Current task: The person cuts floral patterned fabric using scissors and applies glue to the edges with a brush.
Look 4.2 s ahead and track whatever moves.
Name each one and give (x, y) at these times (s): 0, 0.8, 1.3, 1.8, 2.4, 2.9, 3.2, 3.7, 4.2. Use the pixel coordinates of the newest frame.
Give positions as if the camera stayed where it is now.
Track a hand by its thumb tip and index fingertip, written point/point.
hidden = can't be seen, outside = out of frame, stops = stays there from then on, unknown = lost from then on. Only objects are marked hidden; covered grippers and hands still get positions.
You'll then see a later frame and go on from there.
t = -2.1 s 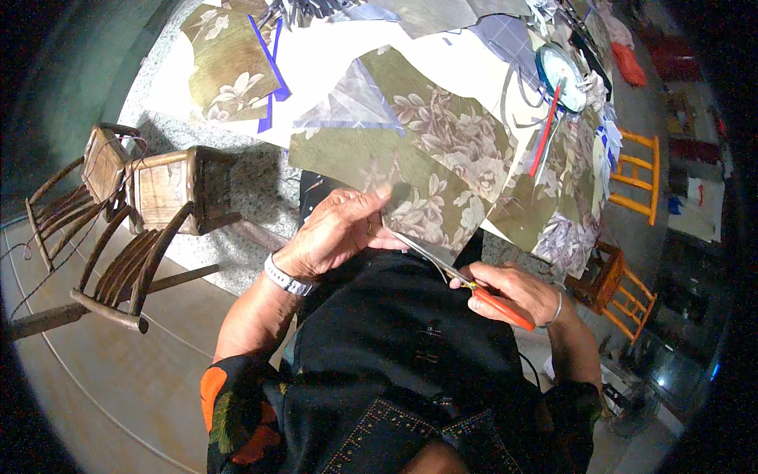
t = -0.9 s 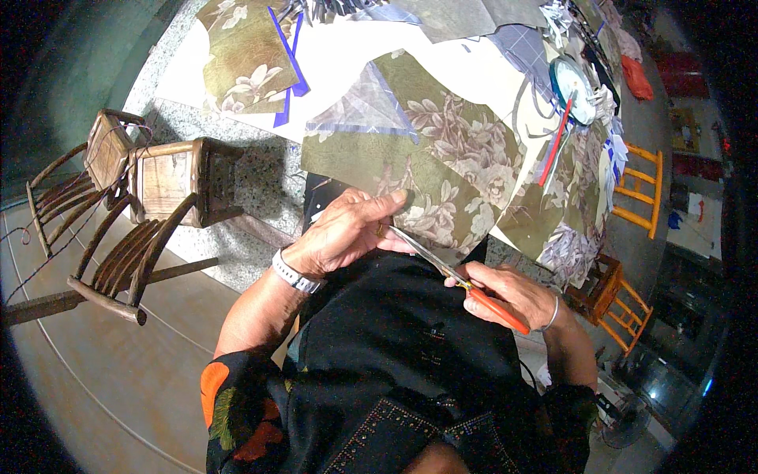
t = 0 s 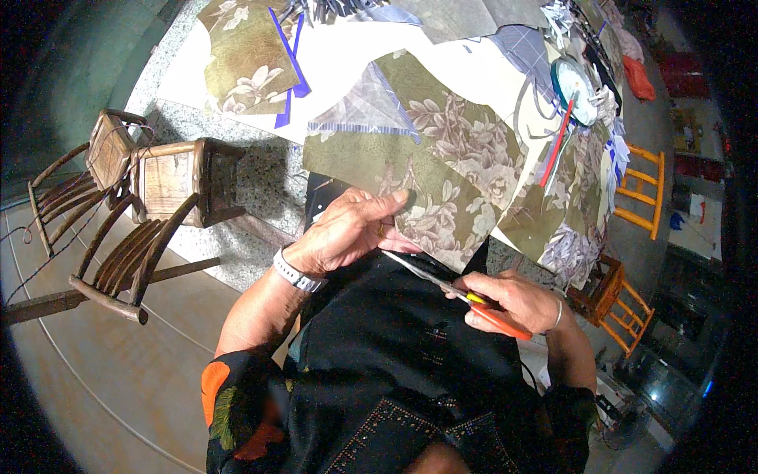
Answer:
orange-handled scissors: (462, 295) (528, 283) (577, 245) (583, 231) (581, 224) (588, 225) (605, 226) stops
green floral fabric piece: (418, 160) (418, 161) (409, 152) (338, 114) (370, 92) (376, 92) (367, 93) stops
left hand: (395, 189)/(398, 217) (391, 215)/(392, 236) (369, 190)/(366, 204) (298, 89)/(310, 68) (335, 13)/(368, 10) (395, 101)/(423, 73) (493, 248)/(487, 223) (463, 208)/(466, 207) (307, 216)/(310, 224)
right hand: (465, 321)/(459, 295) (518, 311)/(517, 273) (568, 268)/(580, 240) (571, 250)/(583, 224) (570, 247)/(584, 216) (579, 254)/(593, 221) (509, 263)/(502, 219) (492, 249)/(496, 199) (518, 254)/(514, 220)

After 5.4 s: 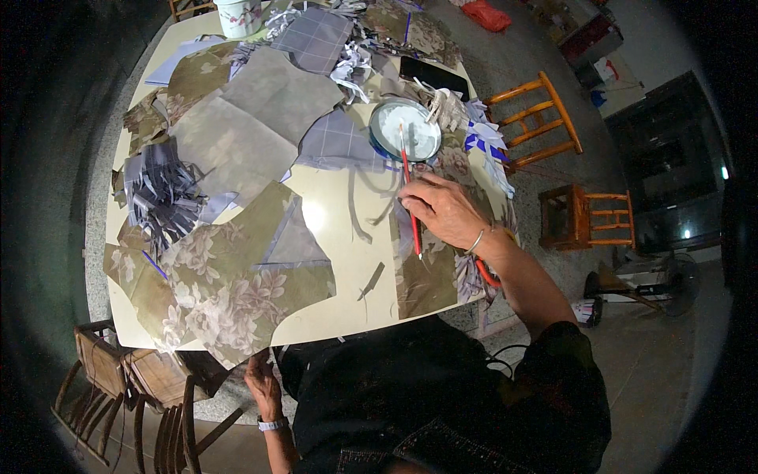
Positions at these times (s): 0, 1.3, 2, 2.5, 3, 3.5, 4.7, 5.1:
red glue brush: (410, 196) (410, 196) (410, 196) (410, 196) (410, 196) (410, 196) (446, 179) (446, 176)
thin purple fabric strip: hidden hidden (433, 133) (395, 220) (373, 274) (371, 277) (322, 320) (287, 297)
left hand: (263, 361)/(265, 352) (271, 353)/(271, 347) (296, 382)/(302, 368) (370, 292)/(344, 251) (372, 282)/(377, 273) (341, 286)/(366, 280) (306, 316)/(310, 315) (271, 295)/(271, 290)
right hand: (410, 202)/(408, 195) (419, 171)/(418, 163) (436, 139)/(437, 137) (407, 221)/(411, 214) (406, 266)/(409, 259) (408, 268)/(409, 266) (454, 194)/(445, 183) (455, 188)/(448, 182)

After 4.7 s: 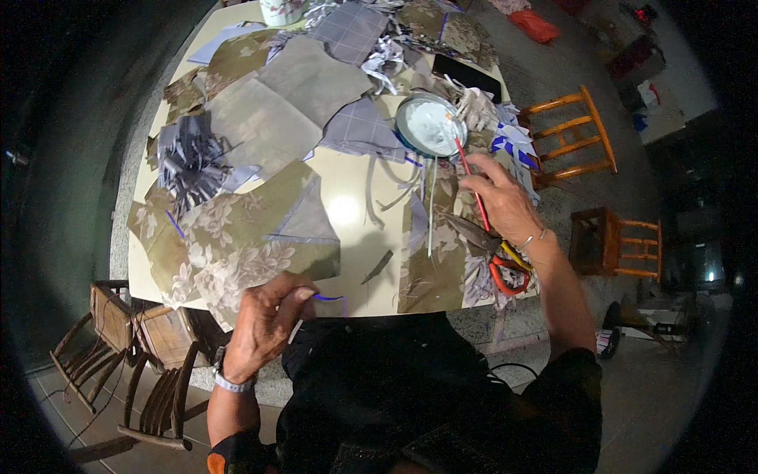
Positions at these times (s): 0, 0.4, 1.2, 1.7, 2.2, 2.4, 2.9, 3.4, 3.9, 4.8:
red glue brush: (470, 178) (471, 174) (491, 143) (483, 131) (438, 167) (447, 179) (410, 230) (384, 213) (393, 228) (396, 226)
thin purple fabric strip: (322, 297) (293, 270) (299, 265) (303, 265) (321, 241) (369, 262) (366, 250) (361, 253) (357, 260) (354, 271)
left hand: (307, 291)/(312, 291) (277, 265)/(278, 260) (284, 257)/(282, 250) (289, 261)/(286, 253) (299, 262)/(299, 244) (351, 291)/(359, 265) (335, 262)/(334, 245) (345, 293)/(358, 271) (345, 294)/(357, 271) (329, 331)/(341, 306)
right hand: (476, 193)/(468, 182) (479, 188)/(471, 180) (482, 139)/(471, 133) (494, 129)/(478, 127) (472, 155)/(448, 156) (478, 168)/(455, 169) (382, 273)/(382, 233) (380, 242)/(374, 228) (392, 253)/(374, 240) (397, 251)/(375, 237)

